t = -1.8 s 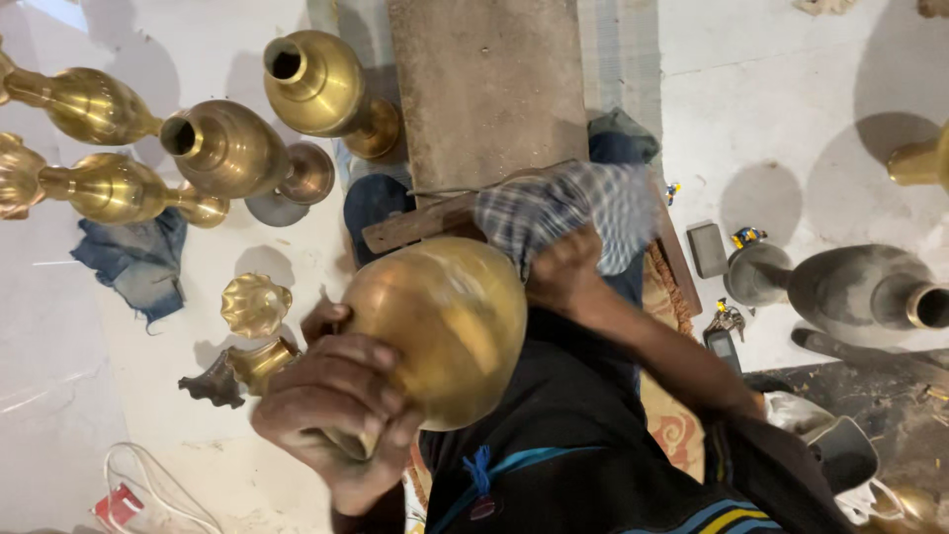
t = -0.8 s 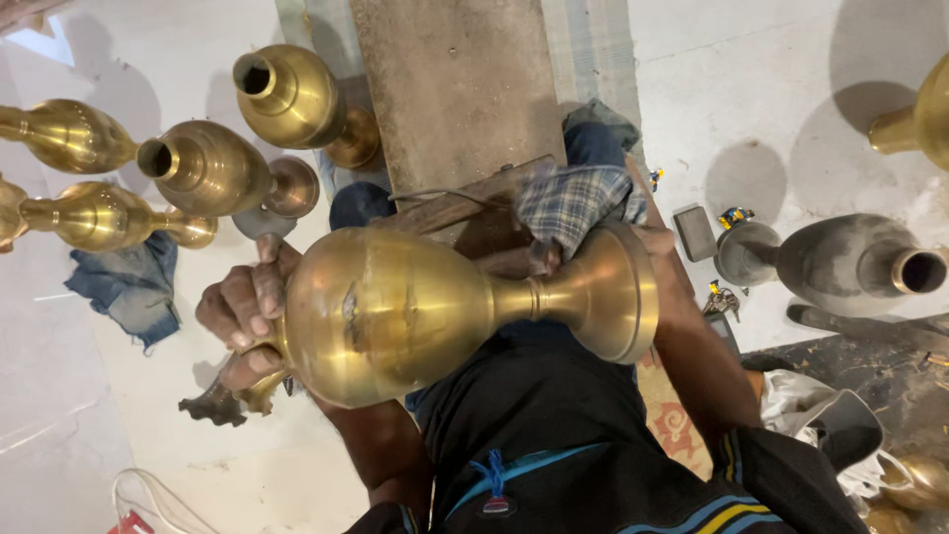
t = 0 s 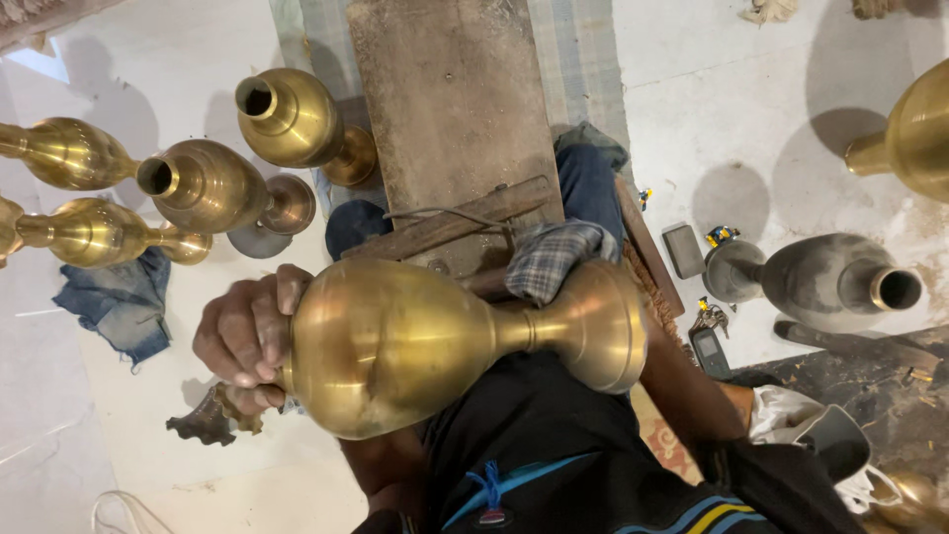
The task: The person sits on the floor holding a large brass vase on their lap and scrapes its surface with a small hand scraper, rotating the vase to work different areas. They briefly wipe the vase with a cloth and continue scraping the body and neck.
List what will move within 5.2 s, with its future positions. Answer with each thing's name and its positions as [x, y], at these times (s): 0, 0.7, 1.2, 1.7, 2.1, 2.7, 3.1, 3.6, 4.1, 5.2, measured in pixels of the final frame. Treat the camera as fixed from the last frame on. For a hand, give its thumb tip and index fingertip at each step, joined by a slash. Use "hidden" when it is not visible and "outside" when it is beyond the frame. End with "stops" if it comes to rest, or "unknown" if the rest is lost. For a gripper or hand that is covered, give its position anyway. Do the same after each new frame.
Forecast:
large brass vase: [437, 341] [414, 294] [434, 310] [457, 280] [450, 274] [449, 273] [421, 302] [476, 267] [481, 261] [479, 258]
blue checkered cloth: [556, 258] [681, 273] [692, 167] [681, 165] stops
left hand: [263, 382]/[235, 372] [265, 392]/[232, 384] [305, 377]/[272, 358] [323, 302]/[319, 281] [330, 286]/[323, 272] [346, 328]/[337, 285] [315, 286]/[329, 232] [553, 170]/[529, 181] [507, 231]/[499, 177] [358, 309]/[373, 316]
right hand: [515, 318]/[524, 245] [723, 218]/[698, 199] [662, 142]/[709, 153] [742, 205]/[665, 209] [680, 196]/[659, 214] [577, 171]/[543, 178] [556, 364]/[554, 329] [342, 390]/[333, 367] [343, 366]/[325, 358] [664, 196]/[650, 193]

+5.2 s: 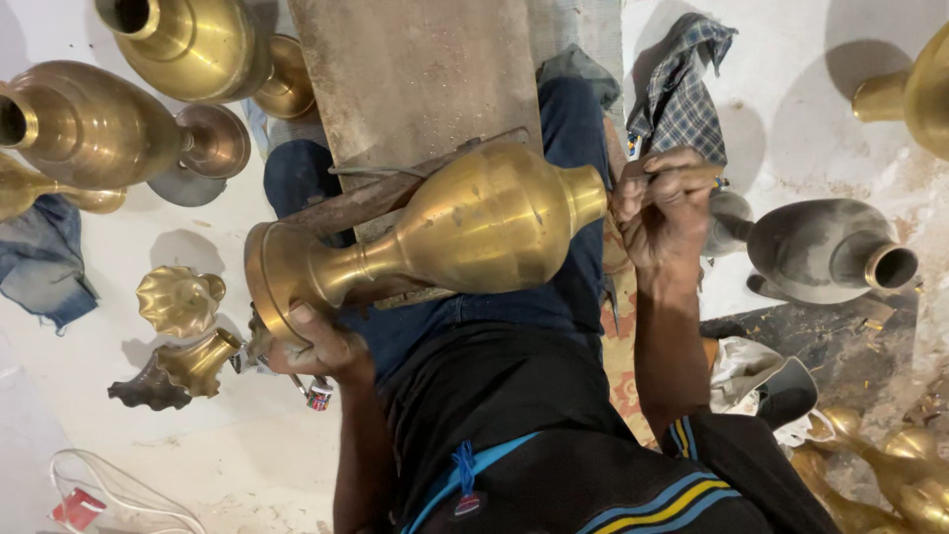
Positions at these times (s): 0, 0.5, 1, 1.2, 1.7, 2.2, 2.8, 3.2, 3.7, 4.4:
small hand scraper: [675, 174] [651, 199] stops
left hand: [297, 306]/[320, 305] [286, 319]/[288, 290] [283, 327]/[293, 299] [291, 321]/[299, 294] [285, 315]/[313, 305] [280, 294]/[255, 292] [295, 294]/[302, 282] [283, 282]/[262, 294] [305, 293]/[294, 276] [311, 289]/[285, 278]
right hand: [671, 176]/[653, 168] [633, 203]/[639, 192] [626, 198]/[632, 191] [624, 201]/[643, 201] [620, 199]/[644, 200] [621, 201]/[643, 205] [620, 198]/[642, 203] [618, 204]/[643, 208] [616, 202]/[642, 203] [619, 195]/[642, 201]

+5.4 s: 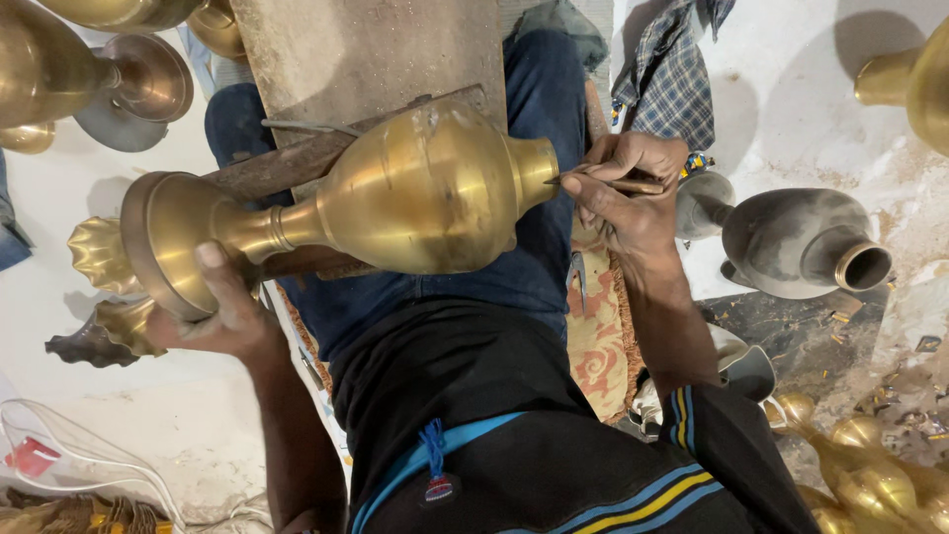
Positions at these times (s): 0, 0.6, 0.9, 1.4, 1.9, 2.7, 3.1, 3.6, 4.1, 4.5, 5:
left hand: [204, 247]/[187, 226] [211, 251]/[193, 227] [207, 254]/[201, 235] [216, 254]/[162, 252] [199, 245]/[191, 229] [222, 265]/[206, 241] [201, 221]/[160, 236] [215, 281]/[197, 250] [215, 282]/[215, 255] [202, 261]/[219, 241] [216, 263]/[207, 242]

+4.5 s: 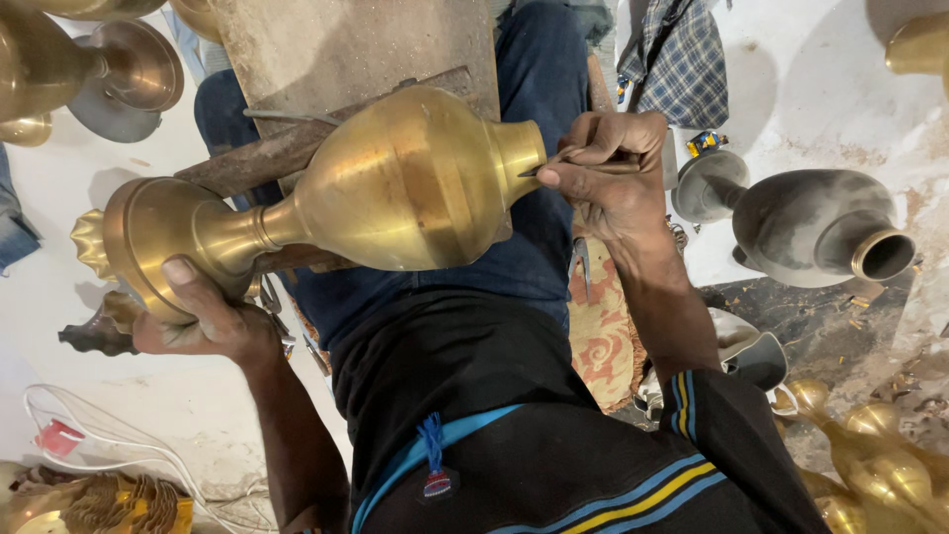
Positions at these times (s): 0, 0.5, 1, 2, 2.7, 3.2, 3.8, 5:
left hand: [173, 264]/[197, 241] [189, 265]/[184, 242] [172, 247]/[156, 244] [149, 228]/[135, 246] [160, 238]/[154, 226] [209, 270]/[195, 245] [181, 250]/[144, 261] [207, 269]/[185, 248]

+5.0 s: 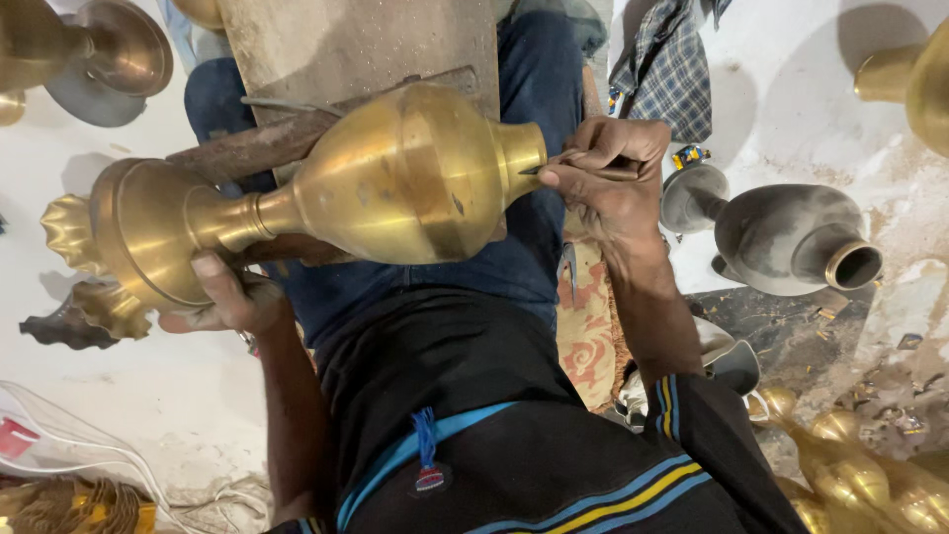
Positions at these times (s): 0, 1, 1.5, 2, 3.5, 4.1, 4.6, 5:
left hand: [201, 256]/[176, 234] [181, 228]/[149, 221] [181, 235]/[121, 257] [180, 242]/[124, 256] [199, 261]/[193, 231] [174, 216]/[134, 220] [183, 257]/[166, 232] [172, 225]/[158, 214]
right hand: [547, 172]/[579, 170] [545, 188]/[583, 191] [545, 185]/[580, 175] [546, 187]/[573, 176] [541, 185]/[576, 180] stops

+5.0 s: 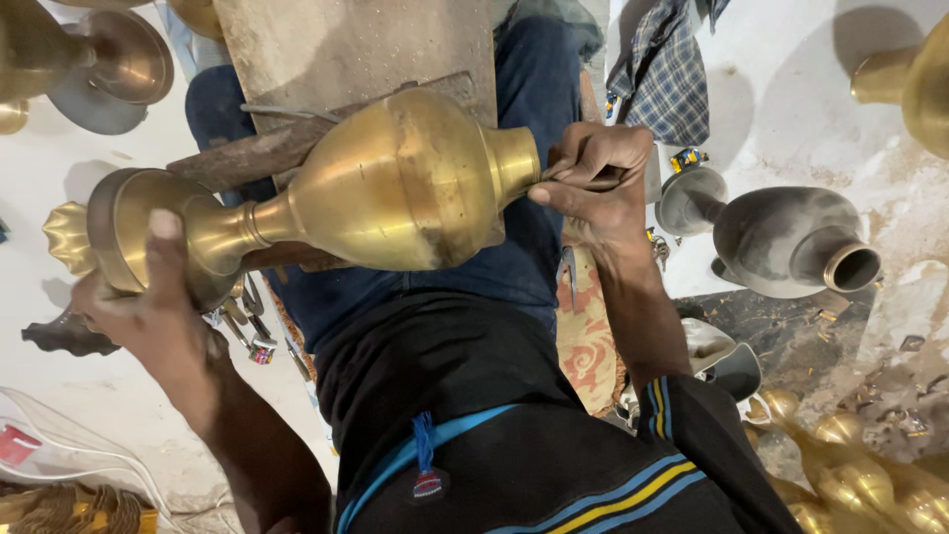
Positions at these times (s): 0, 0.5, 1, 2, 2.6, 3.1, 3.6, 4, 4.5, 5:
large brass vase: [344, 199] [342, 198] [344, 198] [345, 198] [344, 198] [344, 199] [343, 200] [348, 199] [365, 195] [319, 204]
small hand scraper: [568, 182] [562, 183] [560, 173] [560, 177] [566, 185] [565, 186] [563, 183] [589, 148] [523, 90] [452, 142]
left hand: [171, 231]/[157, 221] [183, 260]/[158, 236] [199, 260]/[168, 233] [211, 261]/[197, 243] [192, 224]/[145, 230] [180, 236]/[149, 239] [175, 237]/[139, 218] [184, 249]/[162, 233] [227, 243]/[157, 232] [158, 247]/[133, 235]
right hand: [535, 191]/[572, 191] [535, 195]/[573, 192] [538, 180]/[569, 175] [537, 184]/[568, 185] [531, 194]/[570, 195] [534, 196]/[573, 198] [533, 187]/[570, 188] [600, 135]/[617, 151] [509, 92]/[516, 79] [414, 150]/[426, 135]

